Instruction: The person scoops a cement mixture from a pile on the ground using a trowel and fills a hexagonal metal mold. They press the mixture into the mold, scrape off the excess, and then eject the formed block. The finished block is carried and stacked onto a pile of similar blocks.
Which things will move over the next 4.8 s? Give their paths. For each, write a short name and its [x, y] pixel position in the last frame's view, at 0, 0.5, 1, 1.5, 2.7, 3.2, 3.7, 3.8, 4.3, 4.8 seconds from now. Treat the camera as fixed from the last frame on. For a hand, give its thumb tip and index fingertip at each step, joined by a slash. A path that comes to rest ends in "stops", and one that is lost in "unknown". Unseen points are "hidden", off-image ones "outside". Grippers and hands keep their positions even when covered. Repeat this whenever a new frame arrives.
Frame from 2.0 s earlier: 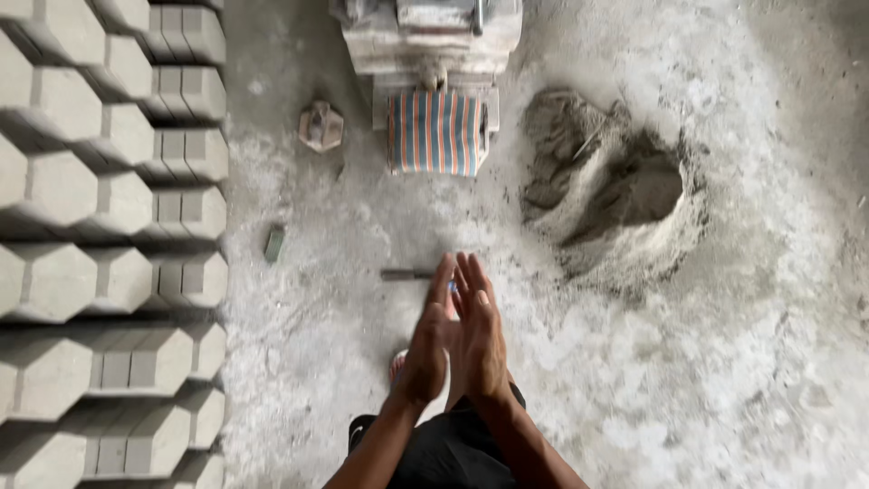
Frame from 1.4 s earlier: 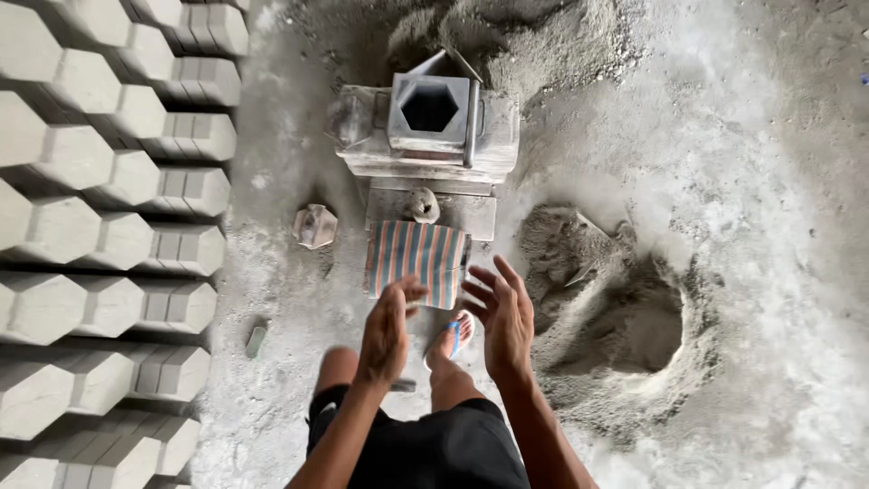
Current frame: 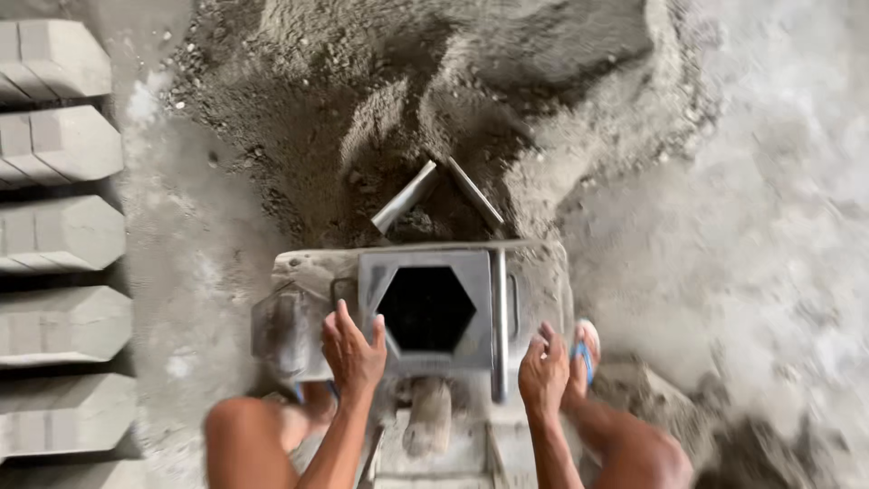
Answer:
square metal mold with hexagonal cavity: [426, 310] [429, 294] [430, 288] [440, 284] stops
flat metal scraper: [405, 197] [405, 197] [405, 197] [418, 180] [649, 76] [559, 81] [679, 25] [681, 42] [646, 63] [570, 53]
flat metal scraper: [475, 194] [475, 194] [475, 194] [467, 177] [684, 176] [615, 92] [672, 53] [649, 77] [681, 122] [633, 151]
steel pipe: [500, 323] [500, 315] [500, 319] [504, 266] stops
left hand: [380, 326]/[340, 310] [376, 315]/[356, 299] [376, 322]/[354, 305] [415, 198]/[401, 194] [626, 79]/[632, 75] [546, 97]/[539, 104] [649, 37]/[657, 36] [657, 46]/[657, 52] [622, 68]/[618, 71] [554, 58]/[557, 50]
right hand: [543, 348]/[543, 334] [513, 315]/[514, 299] [518, 317]/[520, 302] [482, 197]/[478, 200] [704, 175]/[706, 179] [610, 123]/[613, 99] [654, 84]/[659, 75] [645, 104]/[645, 93] [661, 140]/[680, 120] [647, 149]/[648, 147]

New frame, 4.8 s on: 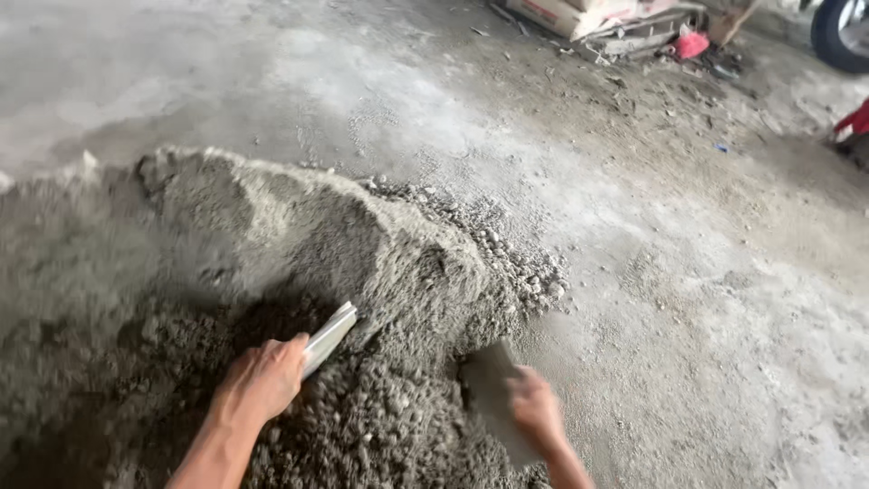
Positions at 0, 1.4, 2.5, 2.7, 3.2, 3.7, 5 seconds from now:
flat metal scraper: [323, 342] [307, 423] outside outside outside outside hidden
flat metal scraper: [497, 397] [436, 465] outside outside outside outside hidden
left hand: [300, 365]/[304, 348] outside outside outside outside outside unknown
right hand: [510, 390]/[510, 381] [437, 438]/[427, 448] outside outside outside outside unknown

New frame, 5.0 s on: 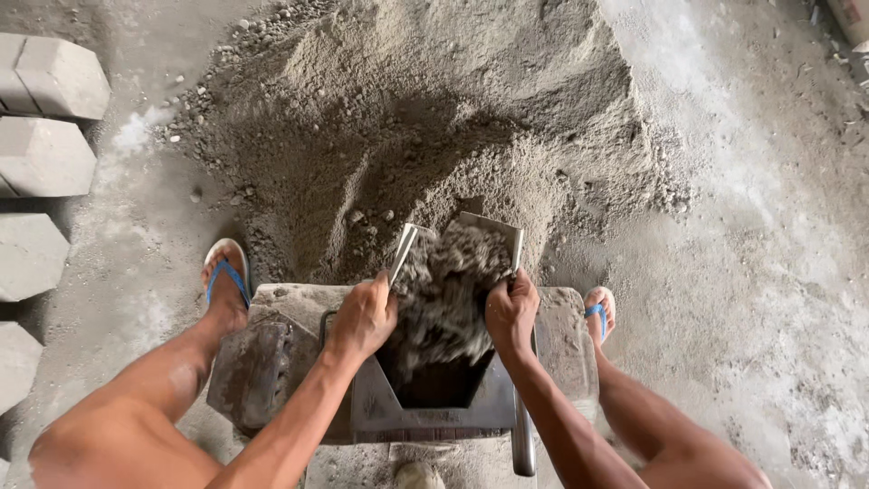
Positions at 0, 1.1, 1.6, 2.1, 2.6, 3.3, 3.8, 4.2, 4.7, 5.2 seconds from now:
flat metal scraper: [401, 261] [419, 312] [452, 314] [381, 268] [401, 290] [449, 321] [542, 261] [501, 229] [446, 214] [442, 223]
flat metal scraper: [494, 249] [457, 313] [440, 374] [443, 251] [438, 328] [434, 396] [584, 401] [573, 293] [487, 225] [487, 225]
left hand: [391, 306]/[390, 290] [420, 376]/[412, 359] [417, 330]/[443, 316] [370, 318]/[371, 298] [386, 348]/[384, 326] [412, 338]/[448, 323] [498, 268]/[509, 272] [474, 237]/[483, 235] [427, 226]/[417, 221] [337, 316]/[338, 327]
right hand: [507, 286]/[501, 298] [477, 370]/[467, 330] [482, 374]/[465, 368] [475, 259]/[483, 274] [483, 338]/[454, 327] [483, 381]/[472, 402] [594, 408]/[593, 414] [561, 293]/[566, 303] [506, 220]/[513, 225] [531, 339]/[520, 359]

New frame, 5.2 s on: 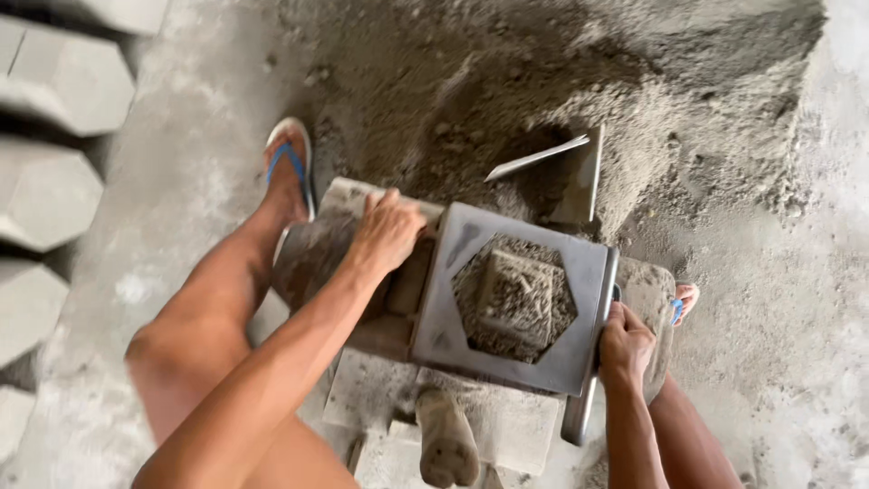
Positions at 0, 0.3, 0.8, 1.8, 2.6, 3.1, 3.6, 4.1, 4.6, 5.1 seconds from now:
steel pipe: [592, 346] [592, 346] [592, 346] hidden [559, 332] [566, 379] [506, 347] [502, 366] [503, 386] [483, 360]
hexagonal wooden press with handle: hidden hidden hidden [95, 344] [547, 304] [531, 303] [520, 290] [518, 290] [522, 286] [525, 296]
left hand: [412, 233]/[411, 245] [412, 246]/[407, 253] [298, 168]/[308, 180] [113, 355]/[88, 314] [597, 342]/[570, 290] [580, 339]/[558, 290] [488, 314]/[500, 267] [482, 312]/[492, 270] [483, 311]/[501, 264] [485, 309]/[495, 277]
right hand: [619, 313]/[599, 331] [614, 324]/[600, 326] [525, 221]/[516, 209] [109, 283]/[99, 265] [617, 390]/[616, 376] [649, 377]/[620, 379] [570, 367]/[543, 380] [545, 369]/[519, 395] [543, 418]/[521, 431] [548, 385]/[534, 403]

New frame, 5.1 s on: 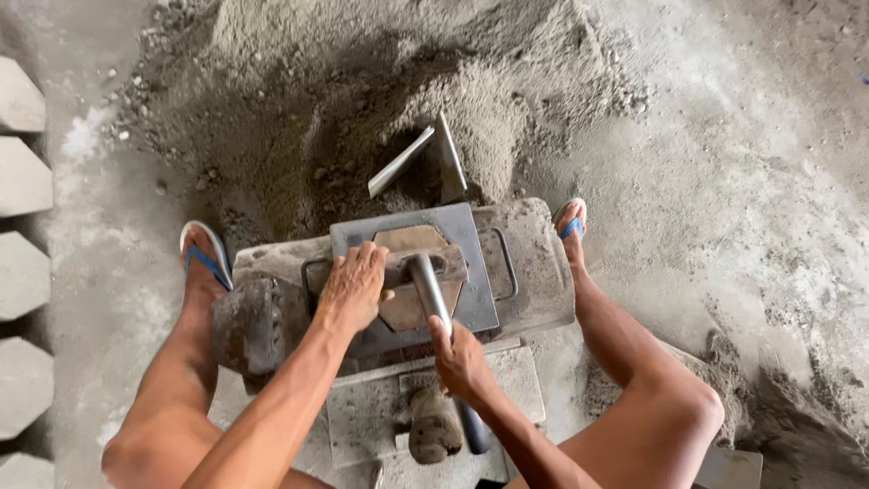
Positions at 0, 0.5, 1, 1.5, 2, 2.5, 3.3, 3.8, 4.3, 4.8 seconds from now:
flat metal scraper: [449, 159] [449, 159] [449, 159] [449, 159] [445, 148] [383, 149] [437, 112] [409, 103] [383, 126] [362, 143]
steel pipe: [449, 350] [489, 348] [502, 308] stops
hexagonal wooden press with handle: [413, 276] [409, 279] [413, 277] [398, 233] [368, 170] [393, 154] [386, 158] [352, 109] [352, 123] [402, 192]
left hand: [387, 302]/[381, 273] [406, 310]/[391, 265] [438, 303]/[418, 258] [421, 237]/[400, 197] [371, 178]/[367, 183] [419, 207]/[407, 195] [356, 124]/[359, 122] [340, 88]/[329, 83] [319, 114]/[322, 106] [354, 223]/[360, 223]
right hand: [441, 332]/[441, 352] [496, 328]/[474, 346] [509, 303]/[519, 289] [475, 228]/[472, 234] [445, 164]/[454, 163] [421, 165]/[396, 139] [434, 120]/[438, 141] [426, 135]/[406, 125] [408, 160]/[392, 128] [395, 180]/[372, 141]

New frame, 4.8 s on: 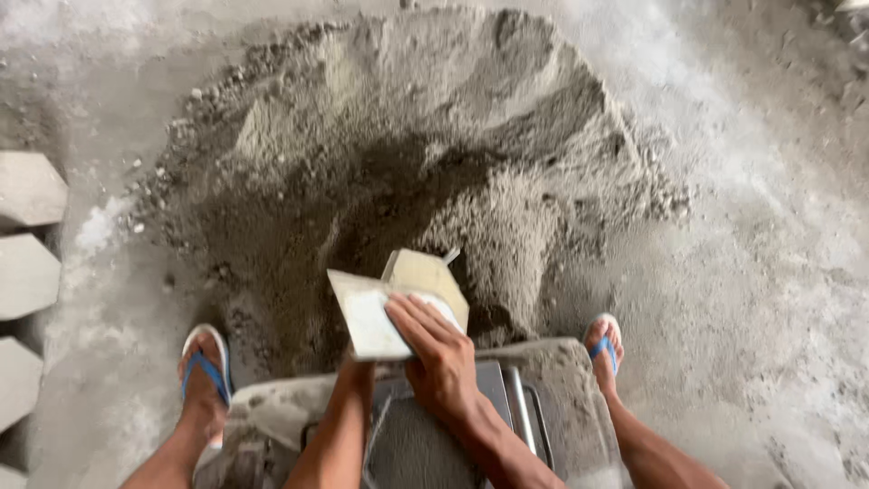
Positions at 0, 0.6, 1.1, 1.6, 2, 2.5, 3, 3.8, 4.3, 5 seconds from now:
flat metal scraper: [383, 316] [350, 328] [389, 241] [447, 272] [408, 282] [411, 287] [426, 309] [439, 262] [403, 231] [475, 260]
hexagonal wooden press with handle: [422, 288] [384, 288] [369, 263] [382, 274] [387, 251] [366, 248] [325, 239] [377, 279] [370, 285] [365, 253]
left hand: [368, 323]/[375, 320] [366, 267]/[374, 266] [345, 248]/[358, 236] [362, 237]/[378, 233] [374, 261]/[385, 227] [356, 232]/[320, 242] [316, 209]/[303, 221] [381, 266]/[356, 222] [363, 256]/[333, 228] [359, 234]/[326, 223]
right hand: [418, 359]/[394, 321] [399, 355]/[379, 318] [426, 274]/[405, 265] [451, 301]/[418, 283] [430, 319]/[421, 283] [452, 302]/[405, 283] [471, 330]/[432, 309] [468, 275]/[432, 259] [445, 271]/[419, 243] [500, 286]/[487, 279]

